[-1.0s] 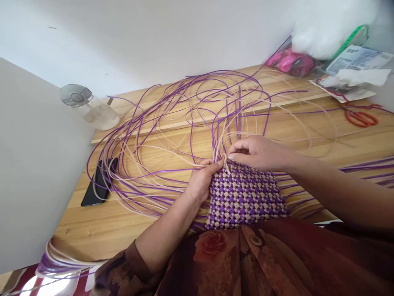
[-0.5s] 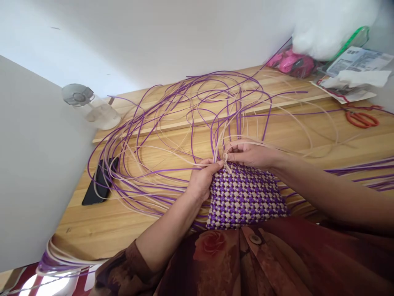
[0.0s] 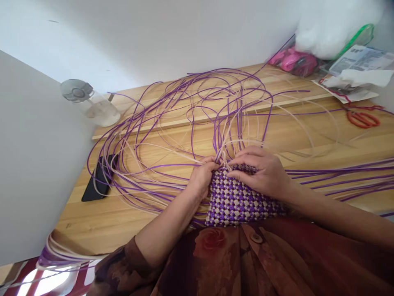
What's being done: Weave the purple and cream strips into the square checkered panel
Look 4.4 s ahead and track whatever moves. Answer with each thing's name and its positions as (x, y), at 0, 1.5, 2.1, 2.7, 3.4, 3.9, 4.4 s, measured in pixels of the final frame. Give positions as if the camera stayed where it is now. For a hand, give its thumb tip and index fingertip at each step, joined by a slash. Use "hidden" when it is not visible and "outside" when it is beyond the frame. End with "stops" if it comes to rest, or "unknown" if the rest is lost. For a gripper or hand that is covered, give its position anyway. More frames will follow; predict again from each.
left hand: (221, 168)/(223, 165) (226, 160)/(221, 166) (226, 159)/(221, 169) (223, 156)/(218, 170) (228, 159)/(227, 165) (226, 157)/(224, 165) (231, 165)/(225, 167)
right hand: (230, 170)/(230, 165) (239, 185)/(246, 193) (235, 191)/(236, 197) (230, 181)/(232, 191) (221, 153)/(224, 160) (236, 105)/(235, 114) (225, 153)/(223, 158)

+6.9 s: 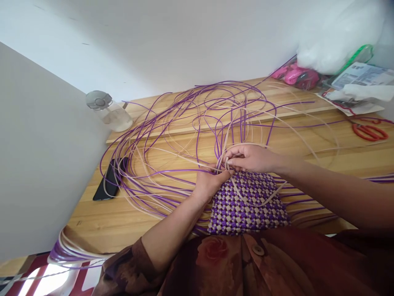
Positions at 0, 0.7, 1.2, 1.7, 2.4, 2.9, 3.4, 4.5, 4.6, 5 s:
right hand: (229, 163)/(225, 166) (228, 160)/(225, 167) (231, 169)/(236, 175) (234, 158)/(233, 161) (230, 166)/(236, 170) (234, 165)/(243, 170) (241, 190)/(236, 169) unknown

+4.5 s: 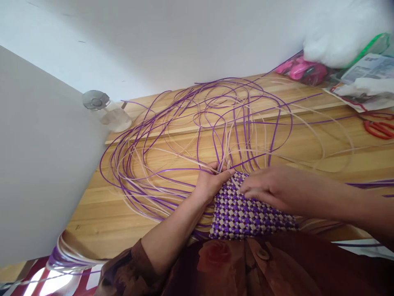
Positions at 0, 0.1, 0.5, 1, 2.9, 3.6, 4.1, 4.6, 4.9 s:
left hand: (237, 171)/(228, 175) (237, 170)/(230, 173) (237, 168)/(233, 171) (236, 170)/(230, 171) (235, 171)/(229, 173) (236, 170)/(231, 172) (236, 170)/(230, 165) (230, 165)/(225, 163) (231, 166)/(229, 167)

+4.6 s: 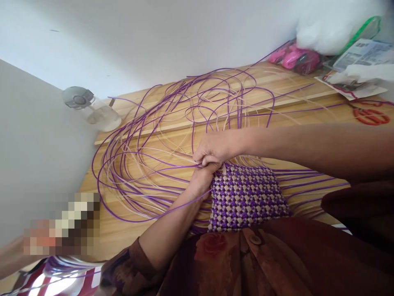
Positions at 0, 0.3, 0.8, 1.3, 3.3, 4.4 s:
left hand: (224, 160)/(220, 157) (225, 160)/(224, 162) (225, 161)/(222, 165) (223, 158)/(220, 168) stops
right hand: (205, 162)/(208, 164) (213, 160)/(227, 160) (234, 177)/(243, 184) (235, 185)/(239, 191) (214, 172)/(219, 167) (229, 136)/(232, 138)

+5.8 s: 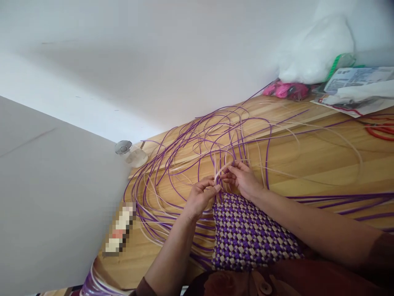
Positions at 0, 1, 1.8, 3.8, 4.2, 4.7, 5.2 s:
purple and cream woven panel with loose strip ends: (249, 233) (251, 231) (251, 230) (250, 226) (251, 230) (247, 229) (243, 223)
left hand: (224, 187)/(220, 191) (131, 137)/(123, 131) (155, 172)/(147, 173) (153, 166)/(149, 165) (217, 209)/(222, 205) (226, 210)/(222, 201) (224, 209)/(215, 205)
right hand: (226, 166)/(230, 166) (234, 159)/(235, 160) (233, 157)/(231, 159) (227, 166)/(226, 160) (227, 164)/(229, 159) unknown

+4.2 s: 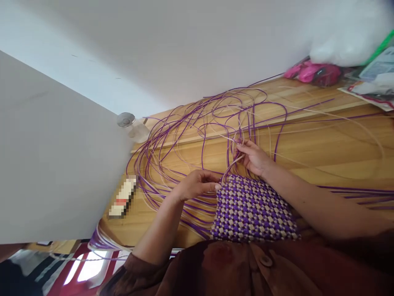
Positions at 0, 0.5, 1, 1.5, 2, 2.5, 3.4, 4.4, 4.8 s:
purple and cream woven panel with loose strip ends: (252, 210) (249, 208) (246, 202) (242, 205) (248, 218) (248, 215) (246, 214) stops
left hand: (222, 187)/(226, 184) (230, 189)/(226, 181) (228, 189)/(219, 184) (226, 185)/(216, 184) (228, 191)/(225, 189) (226, 184)/(221, 193) (230, 190)/(229, 189) (230, 186)/(231, 184) (232, 183)/(231, 186)

